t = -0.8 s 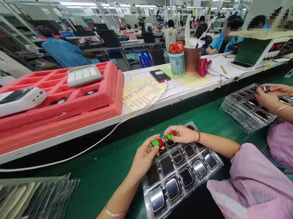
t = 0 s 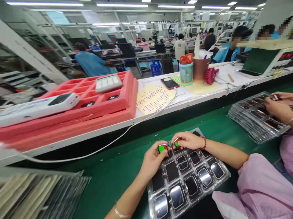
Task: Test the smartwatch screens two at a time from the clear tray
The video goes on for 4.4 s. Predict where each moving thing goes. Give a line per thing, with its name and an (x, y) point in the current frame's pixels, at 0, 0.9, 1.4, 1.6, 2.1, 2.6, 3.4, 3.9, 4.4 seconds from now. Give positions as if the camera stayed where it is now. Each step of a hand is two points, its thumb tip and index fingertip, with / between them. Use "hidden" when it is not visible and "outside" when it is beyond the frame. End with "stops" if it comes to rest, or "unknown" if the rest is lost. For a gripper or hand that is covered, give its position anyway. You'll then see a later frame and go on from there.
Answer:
square smartwatch: (163, 148) (162, 150) (163, 147) (162, 147) (163, 147) (163, 147) (163, 144) (160, 141) (164, 145)
square smartwatch: (177, 142) (179, 141) (178, 140) (177, 140) (177, 140) (178, 140) (176, 137) (180, 130) (178, 137)
left hand: (170, 149)/(168, 144) (170, 151)/(167, 146) (169, 152)/(166, 142) (168, 152)/(166, 141) (168, 153)/(167, 141) (169, 152)/(167, 142) (169, 153)/(165, 137) (158, 139)/(167, 140) (168, 149)/(167, 138)
right hand: (176, 145)/(171, 145) (178, 147)/(174, 144) (178, 145)/(172, 140) (178, 146)/(171, 140) (177, 143)/(170, 140) (178, 144)/(171, 141) (178, 146)/(169, 132) (179, 125)/(174, 135) (177, 144)/(172, 137)

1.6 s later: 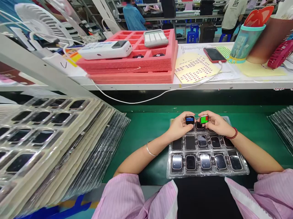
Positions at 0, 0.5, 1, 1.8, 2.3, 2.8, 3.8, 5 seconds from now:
square smartwatch: (190, 120) (190, 120) (190, 120) (191, 118) (189, 114) (191, 118) (191, 120) (192, 121)
square smartwatch: (204, 119) (204, 120) (205, 120) (205, 116) (210, 111) (207, 117) (206, 119) (206, 121)
left hand: (195, 127)/(195, 116) (194, 127)/(194, 117) (195, 127)/(194, 117) (196, 127)/(194, 112) (188, 111)/(195, 116) (194, 123)/(195, 114) stops
right hand: (204, 126)/(199, 117) (203, 122)/(197, 117) (204, 124)/(198, 118) (204, 125)/(199, 110) (212, 106)/(202, 113) (204, 123)/(201, 114) (204, 123)/(200, 118) (203, 125)/(199, 119)

